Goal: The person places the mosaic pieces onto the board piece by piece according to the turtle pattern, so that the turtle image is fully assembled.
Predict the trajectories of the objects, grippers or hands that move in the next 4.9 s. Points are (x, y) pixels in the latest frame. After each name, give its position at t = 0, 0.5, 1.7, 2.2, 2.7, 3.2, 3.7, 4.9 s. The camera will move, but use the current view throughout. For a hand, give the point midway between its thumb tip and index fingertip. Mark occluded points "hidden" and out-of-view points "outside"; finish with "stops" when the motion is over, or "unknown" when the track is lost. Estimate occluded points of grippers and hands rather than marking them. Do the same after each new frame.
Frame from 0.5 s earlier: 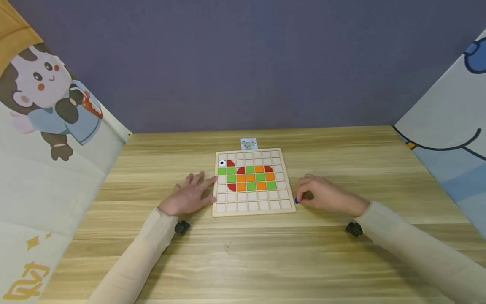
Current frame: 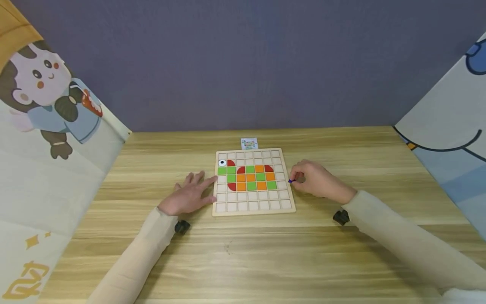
blue semicircle mosaic piece: (291, 181) (279, 174) stops
blue semicircle mosaic piece: hidden hidden (306, 186) (305, 186) (263, 192) (241, 198) stops
right hand: (295, 185) (280, 177) (307, 189) (307, 189) (263, 194) (240, 200) (240, 201) (327, 199)

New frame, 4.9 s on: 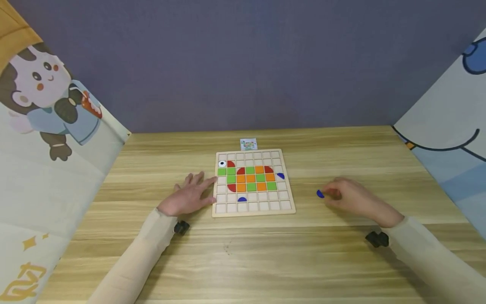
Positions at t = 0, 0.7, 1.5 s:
blue semicircle mosaic piece: (320, 194) (310, 195) hidden
right hand: (326, 199) (314, 199) unknown

